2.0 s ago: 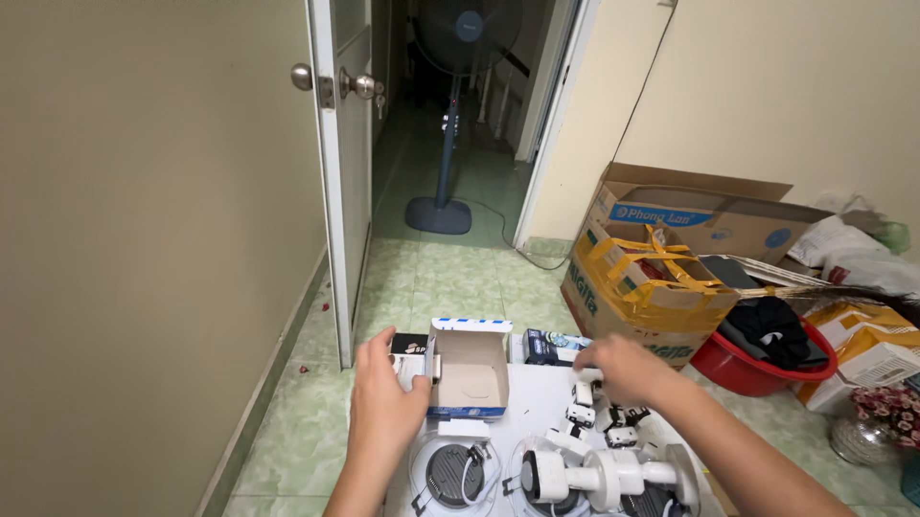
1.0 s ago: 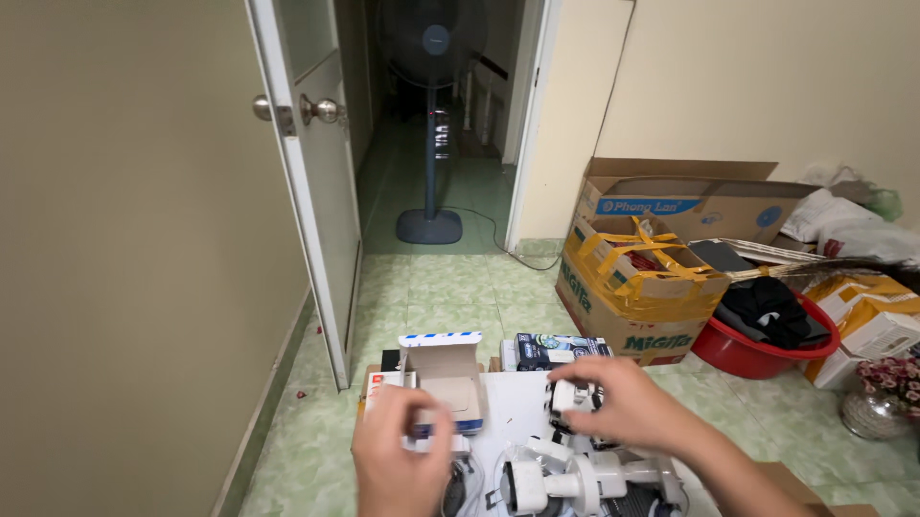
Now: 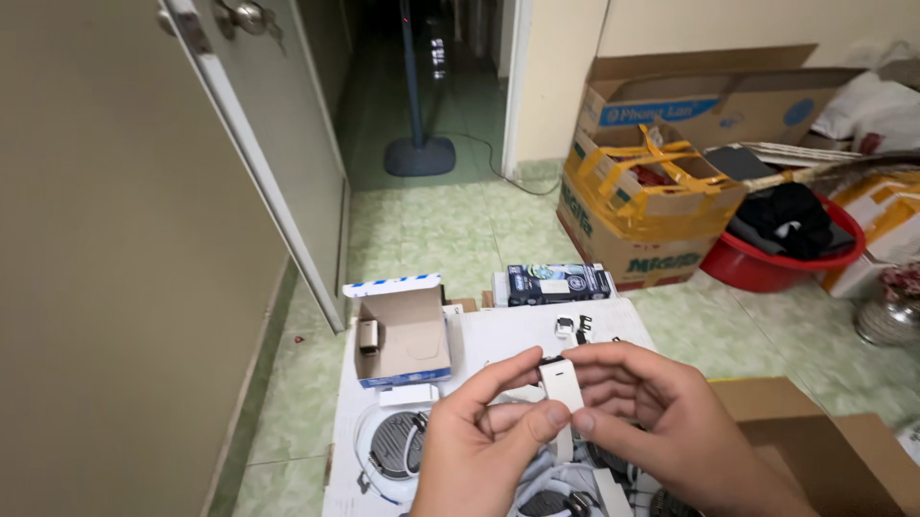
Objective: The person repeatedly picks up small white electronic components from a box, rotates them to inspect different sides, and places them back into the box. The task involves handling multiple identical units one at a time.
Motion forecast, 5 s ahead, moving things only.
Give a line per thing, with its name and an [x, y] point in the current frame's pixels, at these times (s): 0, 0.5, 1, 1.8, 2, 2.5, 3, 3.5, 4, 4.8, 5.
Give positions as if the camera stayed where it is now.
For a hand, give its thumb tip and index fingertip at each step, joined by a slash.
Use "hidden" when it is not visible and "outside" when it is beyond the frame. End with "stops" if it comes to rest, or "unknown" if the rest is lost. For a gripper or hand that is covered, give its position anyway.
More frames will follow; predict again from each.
small white and black switch module: [561, 385] [564, 393] [569, 396] [563, 395] [565, 396] [567, 392] [561, 403] [563, 398] [561, 403] [564, 395] [565, 394]
left hand: [560, 412]/[539, 354] [563, 421]/[545, 362] [564, 422]/[546, 366] [563, 423]/[549, 377] [565, 424]/[552, 380] [570, 430]/[556, 383] [567, 430]/[542, 372] [570, 437]/[544, 373] [556, 422]/[542, 373] [564, 433]/[546, 381] [564, 431]/[547, 376]
right hand: [576, 418]/[561, 360] [574, 430]/[562, 365] [572, 433]/[561, 363] [587, 416]/[564, 368] [581, 419]/[558, 378] [576, 429]/[561, 369] [570, 435]/[563, 379] [579, 429]/[561, 373] [567, 431]/[561, 381] [573, 436]/[558, 372] [574, 436]/[558, 369]

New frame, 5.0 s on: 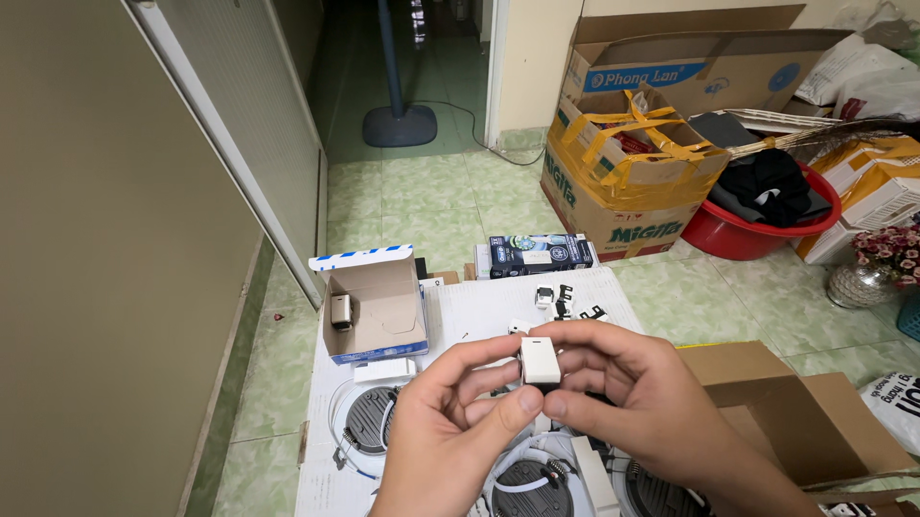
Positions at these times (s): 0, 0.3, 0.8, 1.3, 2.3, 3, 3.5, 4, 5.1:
small white and black switch module: [539, 363] [536, 366] [537, 374] [538, 377] [536, 385] stops
left hand: [537, 400]/[522, 346] [530, 391]/[515, 344] [538, 399]/[517, 348] [539, 398]/[521, 348] [521, 390]/[522, 348] [529, 389]/[521, 348] [532, 391]/[519, 343] [535, 397]/[517, 347] [514, 382]/[518, 344]
right hand: [548, 405]/[533, 338] [542, 408]/[534, 334] [536, 415]/[530, 338] [537, 407]/[530, 343] [527, 419]/[528, 351] [535, 407]/[518, 351] [534, 409]/[526, 349] [538, 406]/[526, 356] [521, 418]/[531, 347]

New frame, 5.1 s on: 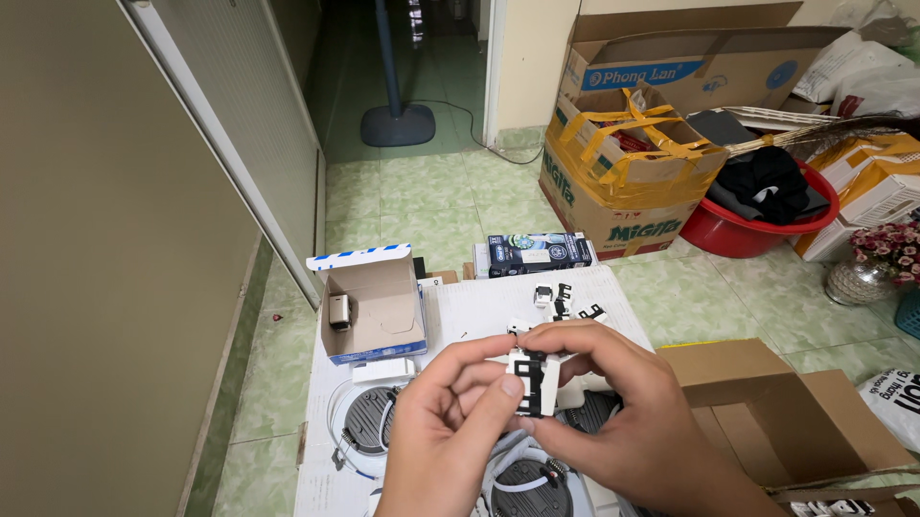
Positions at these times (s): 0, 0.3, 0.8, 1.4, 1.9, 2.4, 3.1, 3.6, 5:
small white and black switch module: [533, 383] [539, 382] [529, 389] [518, 403] [526, 389] [517, 408] [530, 412] [396, 322] [359, 307]
left hand: [513, 382]/[516, 344] [510, 375]/[511, 346] [508, 378]/[519, 354] [506, 375]/[512, 358] [526, 397]/[517, 346] [508, 380]/[513, 356] [527, 421]/[509, 355] [319, 328]/[305, 332] [357, 358]/[301, 306]
right hand: [520, 418]/[529, 346] [520, 414]/[530, 347] [516, 420]/[512, 352] [517, 426]/[500, 362] [525, 418]/[510, 353] [511, 435]/[502, 366] [535, 434]/[511, 376] [400, 352]/[384, 308] [442, 252]/[439, 257]

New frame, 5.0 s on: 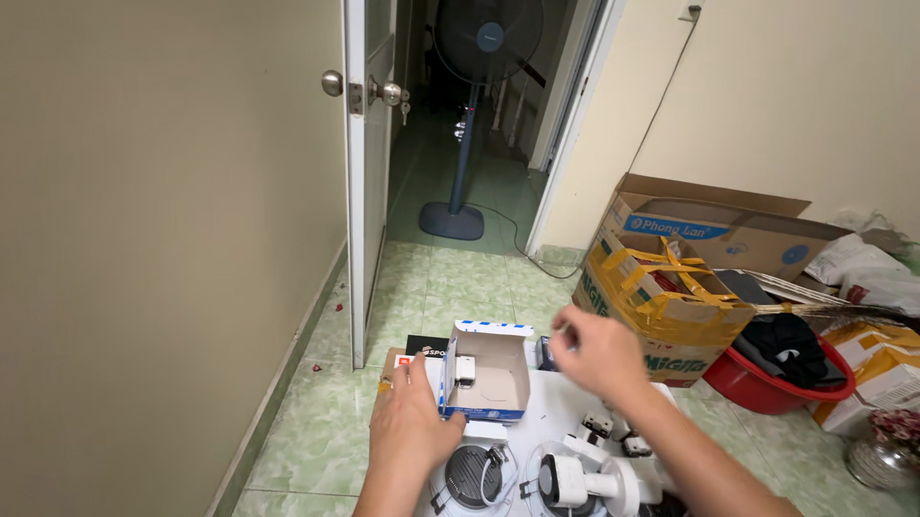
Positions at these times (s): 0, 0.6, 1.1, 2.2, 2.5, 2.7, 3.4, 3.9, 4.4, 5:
small white and black switch module: [598, 424] [595, 418] [625, 431] [661, 438] [662, 438] [666, 439] [661, 446] [654, 444] [666, 440] [655, 443]
left hand: [460, 416]/[419, 359] [473, 375]/[449, 349] [650, 456]/[623, 420] [662, 468]/[653, 404] [664, 465]/[652, 406] [667, 468]/[654, 406] [655, 467]/[640, 427] [665, 472]/[643, 428] [657, 471]/[637, 418] [656, 477]/[632, 426]
right hand: [553, 340]/[547, 343] [608, 416]/[615, 425] [636, 446]/[610, 428] [661, 469]/[639, 409] [660, 471]/[641, 412] [664, 470]/[643, 411] [658, 480]/[659, 429] [658, 473]/[638, 436] [664, 475]/[655, 418] [662, 470]/[645, 421]

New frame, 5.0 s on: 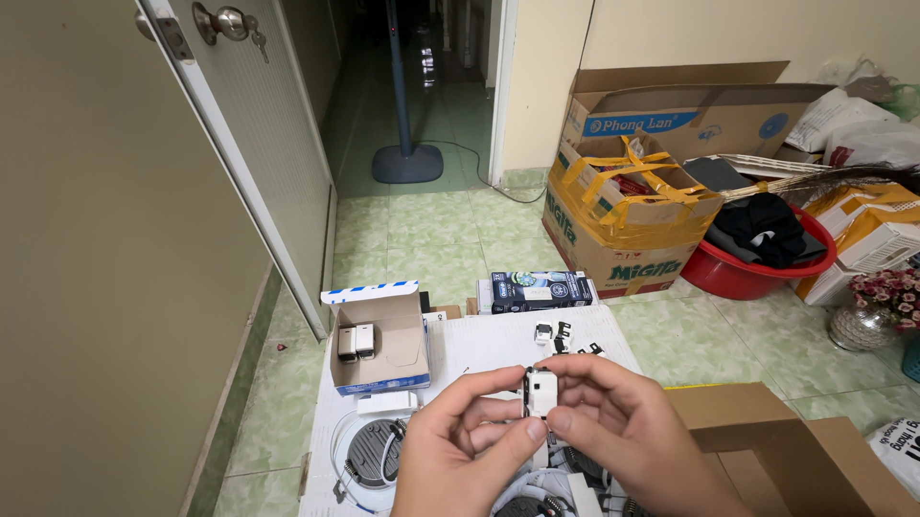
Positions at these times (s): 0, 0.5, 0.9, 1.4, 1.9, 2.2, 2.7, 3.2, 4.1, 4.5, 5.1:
small white and black switch module: [540, 392] [544, 391] [539, 398] [538, 392] [538, 399] [539, 402] [538, 403] [531, 412] [536, 411] [542, 410] [534, 412]
left hand: [541, 430]/[522, 374] [536, 422]/[525, 369] [540, 432]/[518, 370] [541, 434]/[517, 365] [532, 425]/[517, 366] [538, 429]/[520, 371] [542, 431]/[518, 371] [535, 426]/[527, 382] [526, 416]/[522, 376] [522, 411]/[524, 383] [530, 419]/[522, 378]
right hand: [554, 419]/[541, 363] [548, 424]/[545, 366] [549, 435]/[548, 382] [553, 421]/[537, 369] [544, 435]/[540, 364] [547, 434]/[542, 369] [541, 434]/[537, 373] [539, 435]/[534, 379] [535, 444]/[538, 376] [527, 440]/[538, 377] [538, 438]/[536, 379]

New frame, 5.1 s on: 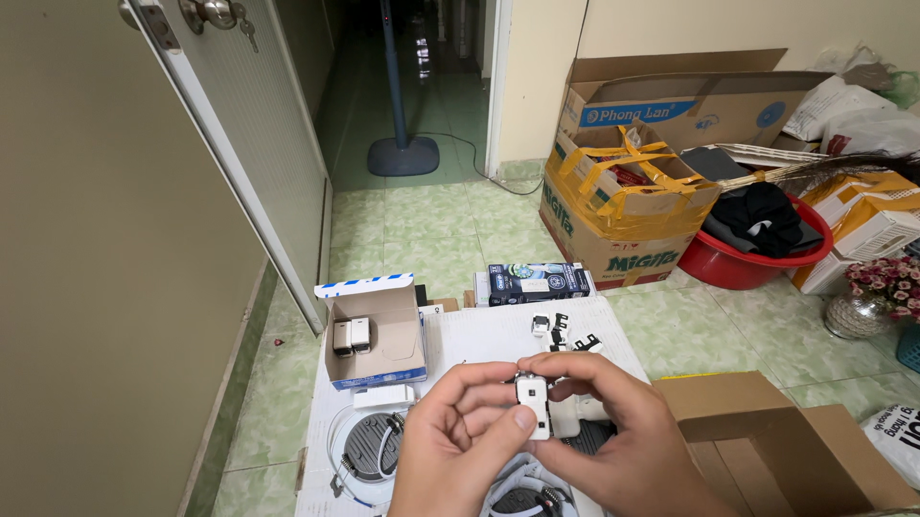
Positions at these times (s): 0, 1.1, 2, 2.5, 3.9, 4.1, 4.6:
small white and black switch module: [532, 405] [534, 404] [530, 407] [523, 422] [527, 417] [490, 413] [394, 323]
left hand: [528, 412]/[520, 371] [519, 404]/[518, 372] [521, 409]/[521, 374] [515, 398]/[522, 389] [527, 434]/[517, 387] [470, 419]/[463, 380] [356, 375]/[348, 368]
right hand: [536, 431]/[534, 372] [526, 436]/[535, 372] [531, 436]/[528, 373] [526, 449]/[515, 388] [536, 447]/[519, 381] [514, 433]/[485, 383] [404, 341]/[395, 322]

